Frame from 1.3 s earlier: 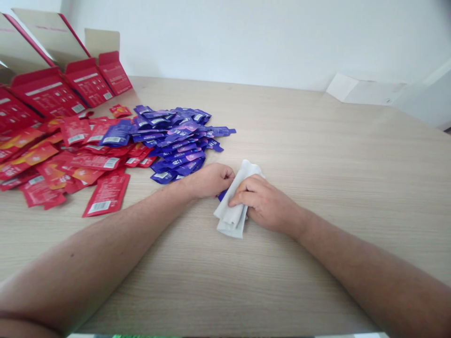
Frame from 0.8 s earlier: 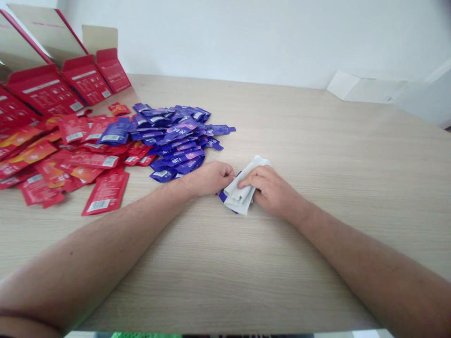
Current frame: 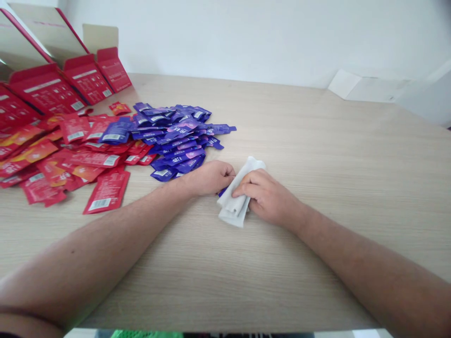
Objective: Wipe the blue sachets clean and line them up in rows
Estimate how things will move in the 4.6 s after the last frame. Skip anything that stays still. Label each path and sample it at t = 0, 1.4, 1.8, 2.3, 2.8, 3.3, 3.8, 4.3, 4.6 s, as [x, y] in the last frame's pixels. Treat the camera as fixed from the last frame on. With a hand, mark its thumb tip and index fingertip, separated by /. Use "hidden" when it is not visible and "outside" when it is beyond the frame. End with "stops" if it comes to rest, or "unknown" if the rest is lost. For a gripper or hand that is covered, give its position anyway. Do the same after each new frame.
folded white cloth: [239, 193] [276, 150] [269, 157] [261, 169] [239, 192] [228, 207] [235, 196] [230, 200] [228, 199]
blue sachet: [223, 192] [238, 179] [240, 199] [233, 199] [219, 203] [215, 199] [217, 197] stops
left hand: [235, 181]/[232, 187] [235, 178]/[229, 181] [243, 209]/[232, 190] [230, 189]/[226, 192] [228, 188]/[227, 193] stops
right hand: [250, 194]/[234, 196] [281, 155]/[276, 150] [277, 160]/[271, 154] [271, 167]/[263, 162] [245, 198]/[229, 200] [237, 205]/[222, 209] [243, 202]/[225, 206] [239, 201]/[223, 203] [237, 201]/[219, 203]

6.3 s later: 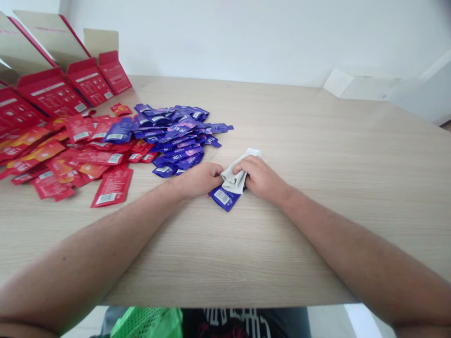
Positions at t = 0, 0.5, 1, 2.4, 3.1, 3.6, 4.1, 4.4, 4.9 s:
folded white cloth: [239, 173] [235, 179] [232, 196] [261, 160] [171, 250] [31, 249] outside outside outside
blue sachet: [225, 195] [223, 197] [222, 187] hidden hidden hidden hidden hidden hidden
left hand: [222, 184]/[223, 188] [223, 186]/[224, 187] [227, 179]/[224, 185] [157, 110]/[159, 112] [189, 213]/[199, 182] unknown
right hand: [245, 180]/[233, 180] [242, 184]/[229, 185] [244, 192]/[230, 196] [270, 161]/[265, 153] [204, 201]/[199, 196] [226, 196]/[226, 182] [225, 196]/[225, 183] [223, 193]/[222, 180] [205, 167]/[210, 154]

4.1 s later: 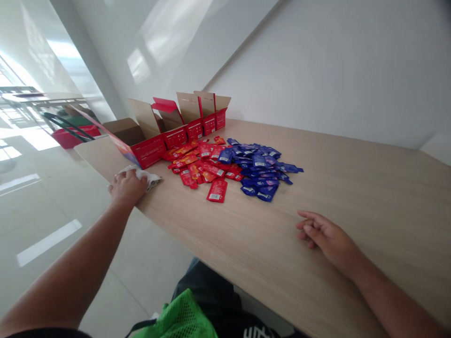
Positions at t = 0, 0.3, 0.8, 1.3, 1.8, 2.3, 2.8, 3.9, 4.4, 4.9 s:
folded white cloth: [174, 186] [152, 176] stops
blue sachet: hidden hidden hidden [271, 183] [319, 209] [392, 228] [380, 239] stops
blue sachet: hidden hidden hidden hidden hidden [365, 228] [372, 227] [349, 213] stops
blue sachet: hidden hidden hidden hidden [320, 241] [342, 258] [344, 255] [344, 249] [352, 253] [354, 257]
blue sachet: hidden hidden hidden hidden hidden [317, 247] [319, 240] [318, 239] [306, 232] [313, 211]
blue sachet: hidden hidden hidden hidden hidden hidden [313, 212] [311, 208] [297, 204] hidden
right hand: [304, 223]/[299, 213] [301, 220]/[296, 209] [286, 195]/[287, 185] [274, 178]/[275, 174] [311, 202]/[312, 196] [407, 238]/[420, 246] [402, 275]/[398, 254] [367, 258]/[361, 242] [362, 276]/[354, 263] [409, 295]/[392, 291]

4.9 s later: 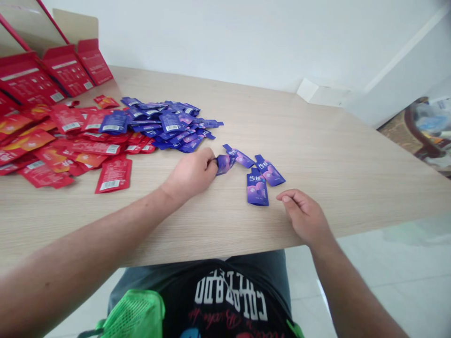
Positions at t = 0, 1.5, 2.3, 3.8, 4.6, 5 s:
blue sachet: [240, 157] [240, 157] [240, 157] [233, 146] [245, 165] [252, 165]
blue sachet: [257, 188] [231, 174] [247, 179] stops
blue sachet: [224, 164] [221, 185] [231, 184] [233, 178] stops
blue sachet: hidden [204, 183] [216, 176] hidden [224, 164] [225, 164]
left hand: [214, 167]/[214, 172] [203, 198]/[209, 178] [222, 200]/[230, 181] [242, 196]/[243, 175] [240, 192]/[240, 173] [239, 192]/[242, 173]
right hand: [283, 198]/[276, 200] [233, 193]/[225, 179] [253, 198]/[247, 184] [234, 158]/[231, 145] [257, 187]/[246, 167] [279, 189]/[272, 170]

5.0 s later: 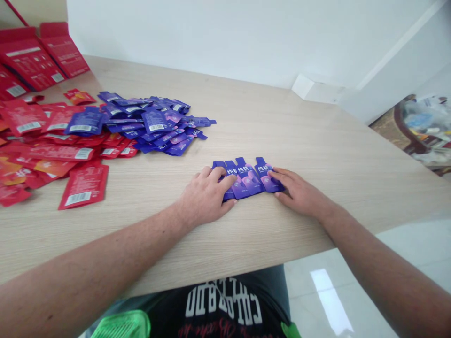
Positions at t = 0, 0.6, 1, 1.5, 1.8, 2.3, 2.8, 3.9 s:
blue sachet: [268, 177] [255, 175] [254, 172] [278, 165] [280, 162] [281, 161] [288, 163] [289, 162]
blue sachet: [249, 178] [245, 179] [248, 176] [272, 168] [274, 164] [275, 163] [279, 164] [278, 162]
blue sachet: [240, 183] [236, 183] [242, 180] [266, 171] [269, 167] stops
blue sachet: [228, 185] [224, 186] [236, 184] hidden hidden hidden [263, 158] [263, 165]
left hand: [235, 201]/[237, 179] [231, 206]/[232, 176] [246, 198]/[244, 170] [275, 182]/[269, 159] [275, 177]/[270, 156] [277, 175]/[270, 156] [276, 175]/[271, 156] [272, 183]/[271, 155]
right hand: [277, 194]/[269, 173] [256, 197]/[253, 171] [253, 196]/[247, 171] [271, 182]/[271, 159] [272, 177]/[275, 156] [274, 173]/[276, 154] [290, 178]/[282, 158] [286, 175]/[283, 160]

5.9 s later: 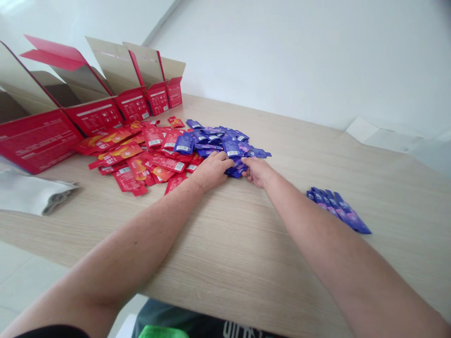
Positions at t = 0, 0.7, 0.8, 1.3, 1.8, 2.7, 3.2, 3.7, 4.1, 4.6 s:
blue sachet: hidden [260, 224] [264, 226] [273, 225] [270, 238] [278, 249] stops
blue sachet: hidden [232, 243] [236, 245] [241, 230] [240, 230] [245, 235] [248, 231] stops
blue sachet: [232, 148] [232, 148] [232, 148] [232, 148] [232, 148] [232, 148] [232, 148] [232, 148] [232, 148] [247, 181]
blue sachet: hidden [241, 209] [240, 211] [223, 211] [200, 222] stops
blue sachet: hidden [253, 228] [251, 232] [240, 226] [226, 216] hidden hidden [219, 227] stops
left hand: [224, 174]/[235, 168] [239, 250]/[251, 226] [241, 251]/[251, 225] [236, 247]/[242, 224] [240, 263]/[238, 233] [235, 230]/[242, 226] [241, 224]/[242, 223] [238, 222]/[246, 222] [247, 223]/[242, 216] [238, 205]/[247, 202]
right hand: [240, 159]/[242, 161] [261, 208]/[261, 210] [266, 211]/[264, 212] [280, 218]/[273, 209] [268, 219]/[261, 204] [254, 228]/[248, 205] [256, 224]/[249, 195] [285, 228]/[280, 203] [271, 203]/[268, 184] [246, 190]/[253, 193]

